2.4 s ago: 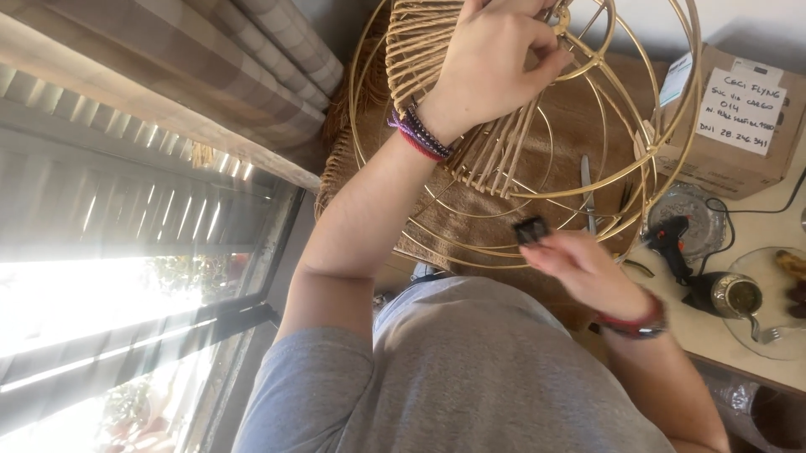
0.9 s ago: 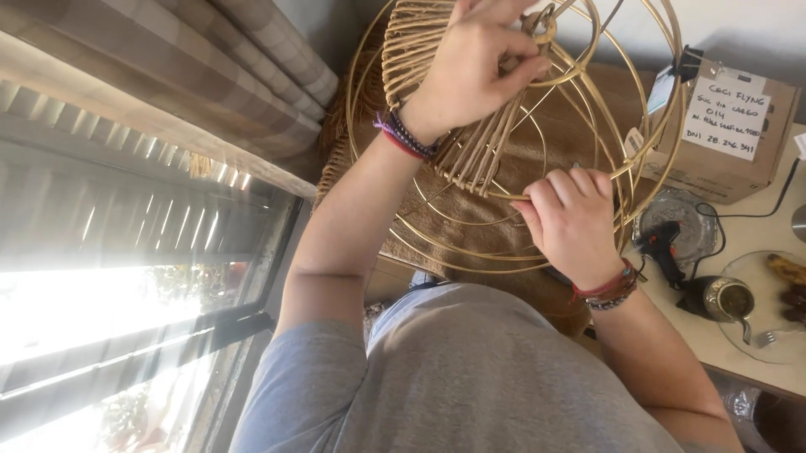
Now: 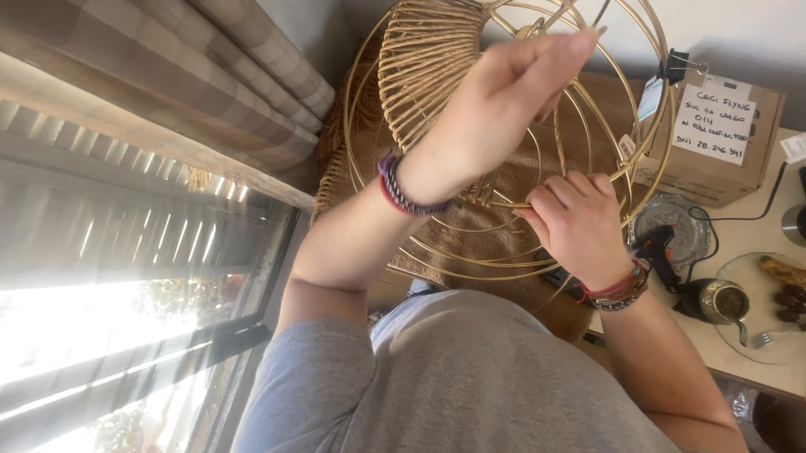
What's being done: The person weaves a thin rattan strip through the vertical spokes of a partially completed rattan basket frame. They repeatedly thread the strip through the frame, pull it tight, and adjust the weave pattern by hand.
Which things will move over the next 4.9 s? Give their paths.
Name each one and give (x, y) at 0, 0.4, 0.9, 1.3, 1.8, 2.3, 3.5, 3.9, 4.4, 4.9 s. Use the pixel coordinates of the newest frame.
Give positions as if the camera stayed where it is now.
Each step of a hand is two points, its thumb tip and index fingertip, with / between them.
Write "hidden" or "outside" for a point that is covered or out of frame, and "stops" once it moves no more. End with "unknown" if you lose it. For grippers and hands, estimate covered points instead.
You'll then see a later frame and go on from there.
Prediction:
gold wire basket frame with rattan weave: (529, 101) (535, 97) (517, 79) (510, 106) (524, 125) (522, 121) (501, 123) (487, 112) (502, 111) (493, 110)
thin rattan strip: (559, 138) (559, 136) (563, 166) (539, 209) (498, 259) (529, 266) (513, 233) (476, 268) (502, 242) (485, 272)
left hand: (584, 30)/(534, 98) (606, 32)/(549, 89) (512, 259)/(519, 263) (493, 226)/(484, 219) (528, 242)/(535, 256) (520, 222)/(536, 239) (493, 229)/(506, 247) (482, 215)/(496, 236) (493, 213)/(511, 230) (483, 207)/(500, 226)
right hand: (517, 203)/(543, 209) (522, 210)/(550, 217) (517, 192)/(539, 192) (538, 193)/(529, 181) (511, 157)/(507, 176) (528, 313)/(533, 316) (518, 124)/(526, 166) (493, 303)/(507, 314) (506, 156)/(529, 170) (489, 317)/(502, 325)

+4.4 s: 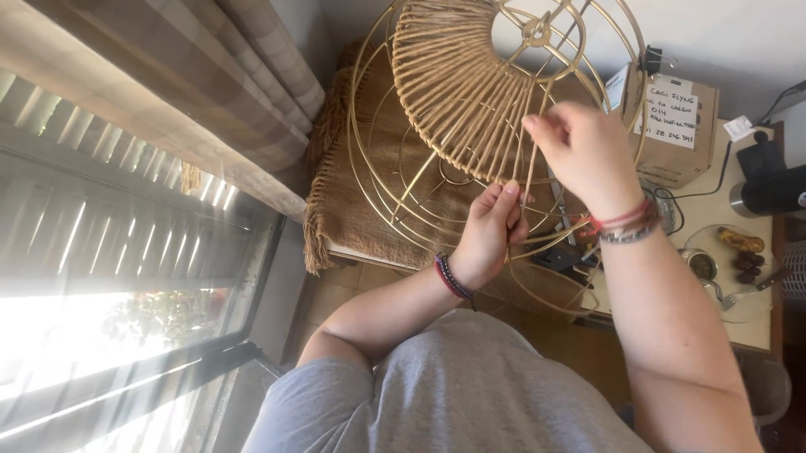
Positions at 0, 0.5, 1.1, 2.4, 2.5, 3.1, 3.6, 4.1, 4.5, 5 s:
gold wire basket frame with rattan weave: (516, 86) (511, 84) (518, 101) (518, 102) (520, 104) (523, 105) (516, 88) (515, 88) (517, 88) (525, 92)
thin rattan strip: (524, 208) (509, 238) (481, 252) (504, 254) (463, 253) (571, 257) (507, 270) (505, 249) (557, 235) (514, 239)
left hand: (511, 182)/(529, 198) (503, 177)/(520, 192) (514, 196)/(523, 214) (513, 199)/(529, 216) (515, 202)/(531, 220) (518, 203)/(534, 218) (509, 184)/(526, 196) (508, 183)/(528, 194) (513, 188)/(531, 200) (518, 188)/(533, 202)
right hand: (527, 122)/(546, 136) (517, 280)/(527, 289) (513, 276)/(525, 282) (555, 138)/(565, 174) (556, 169)/(576, 203) (571, 160)/(563, 197) (545, 171)/(554, 171) (533, 264)/(533, 266) (539, 185)/(556, 209) (509, 153)/(530, 167)

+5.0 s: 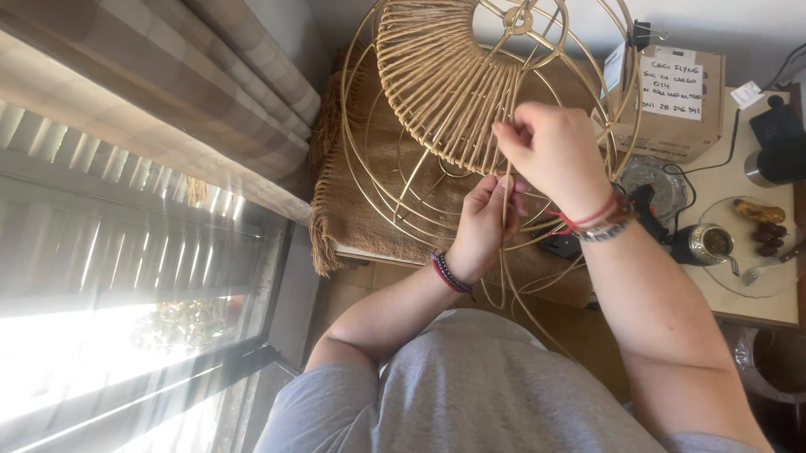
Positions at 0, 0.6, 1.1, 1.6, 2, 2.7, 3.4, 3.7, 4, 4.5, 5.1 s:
thin rattan strip: (505, 226) (500, 233) (498, 228) (537, 222) (499, 207) (499, 223) (502, 200) (507, 218) (497, 217) (490, 239) (467, 236)
left hand: (506, 175)/(523, 188) (496, 176)/(515, 187) (496, 168)/(516, 179) (502, 180)/(518, 190) (501, 175)/(517, 187) (504, 175)/(517, 187) (505, 180)/(521, 192) (500, 182)/(516, 195) (502, 185)/(517, 198) (496, 185)/(511, 197) (493, 185)/(502, 200)
right hand: (492, 141)/(514, 153) (495, 122)/(523, 145) (519, 272)/(531, 279) (525, 160)/(535, 186) (523, 137)/(531, 154) (524, 147)/(532, 150) (519, 131)/(509, 142) (508, 272)/(531, 278) (520, 139)/(529, 155) (521, 245)/(530, 249) (509, 245)/(512, 238)

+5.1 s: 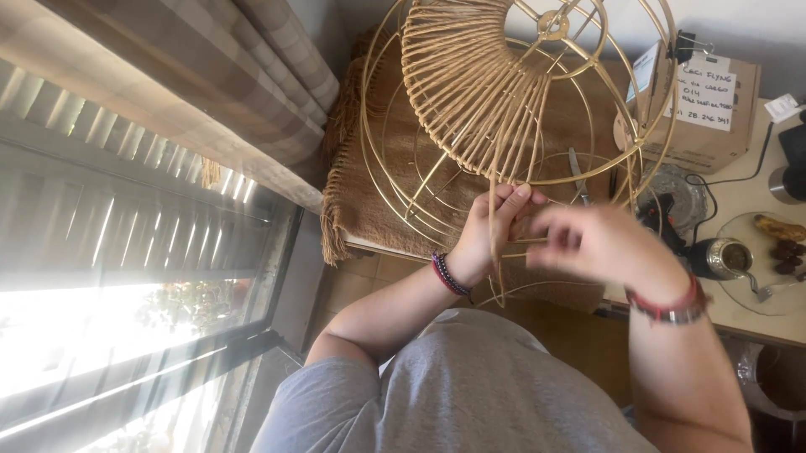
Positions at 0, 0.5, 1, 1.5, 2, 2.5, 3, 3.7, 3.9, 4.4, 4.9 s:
gold wire basket frame with rattan weave: (534, 83) (535, 78) (535, 71) (537, 66) (542, 65) (544, 50) (550, 54) (551, 65) (554, 64) (537, 64) (552, 63)
thin rattan strip: (494, 239) (527, 209) (559, 178) (564, 214) (529, 169) (490, 224) (512, 204) (550, 159) (569, 122) (544, 177) (544, 173)
left hand: (525, 189)/(533, 205) (520, 186)/(532, 202) (526, 181)/(552, 181) (526, 176)/(551, 179) (514, 185)/(511, 191) (576, 36)/(552, 46) (548, 53)/(538, 62) (558, 51)/(555, 64) (564, 48)/(565, 62) (536, 220)/(521, 240) (520, 204)/(552, 221)
right hand: (537, 251)/(539, 244) (527, 222)/(545, 238) (544, 132)/(565, 154) (567, 273)/(567, 264) (517, 183)/(516, 182) (511, 172)/(506, 172) (538, 45)/(553, 69) (548, 197)/(556, 186) (526, 180)/(550, 183) (534, 173)/(557, 179) (570, 140)/(555, 144)

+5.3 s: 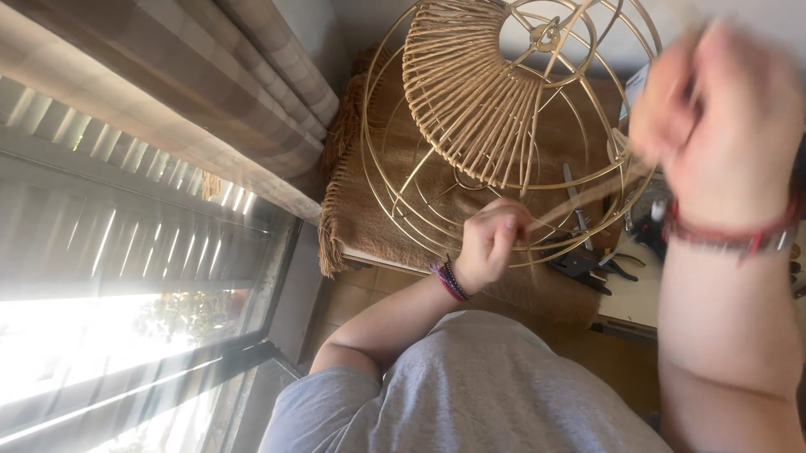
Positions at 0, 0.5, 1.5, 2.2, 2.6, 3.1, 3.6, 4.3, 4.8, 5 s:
gold wire basket frame with rattan weave: (529, 88) (539, 110) (532, 95) (527, 87) (530, 92) (530, 96) (540, 110) (540, 110) (520, 104) (517, 104)
thin rattan strip: (573, 205) (650, 194) (544, 172) (520, 254) (517, 251) (526, 231) (532, 243) (535, 229) (655, 168) (636, 133)
left hand: (514, 216)/(522, 234) (541, 213)/(516, 229) (520, 190)/(535, 208) (520, 182)/(537, 201) (525, 190)/(539, 204) (522, 193)/(538, 208) (532, 211)/(544, 227) (532, 208)/(547, 224) (516, 196)/(541, 208) (511, 203)/(542, 205)
right hand: (702, 41)/(655, 102) (653, 206)/(620, 196) (539, 198)/(558, 216) (532, 296)/(546, 307) (524, 181)/(549, 197) (531, 164)/(548, 179) (550, 165)/(567, 179) (544, 147)/(562, 171) (633, 210)/(615, 208) (569, 200)/(638, 156)

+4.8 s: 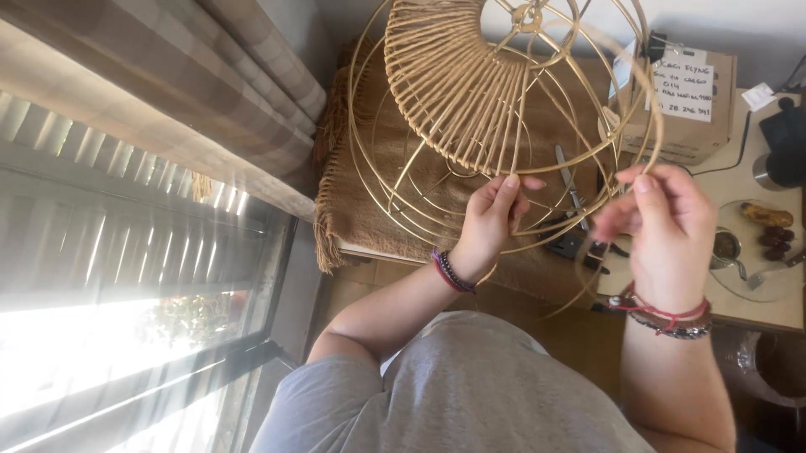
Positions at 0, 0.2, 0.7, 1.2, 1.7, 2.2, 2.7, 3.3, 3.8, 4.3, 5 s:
gold wire basket frame with rattan weave: (514, 78) (513, 79) (507, 73) (505, 61) (514, 60) (525, 55) (517, 43) (518, 61) (520, 58) (529, 55) (519, 60)
thin rattan strip: (655, 138) (634, 102) (551, 171) (536, 156) (548, 147) (554, 139) (536, 164) (565, 231) (533, 248) (525, 208) (555, 215)
left hand: (514, 176)/(540, 187) (510, 183)/(541, 183) (509, 177)/(522, 205) (493, 172)/(493, 205) (496, 175)/(497, 184) (527, 166)/(521, 170) (506, 164)/(536, 179) (507, 166)/(518, 186) (504, 161)/(527, 158) (514, 165)/(537, 158) (506, 170)/(530, 164)
right hand: (634, 182)/(616, 182) (568, 176)/(637, 125) (527, 172)/(537, 154) (509, 172)/(528, 167) (521, 154)/(522, 153) (540, 169)/(539, 150) (548, 130)/(576, 143) (641, 217)/(624, 190) (532, 275)/(524, 271) (522, 222)/(538, 242) (570, 158)/(559, 183)

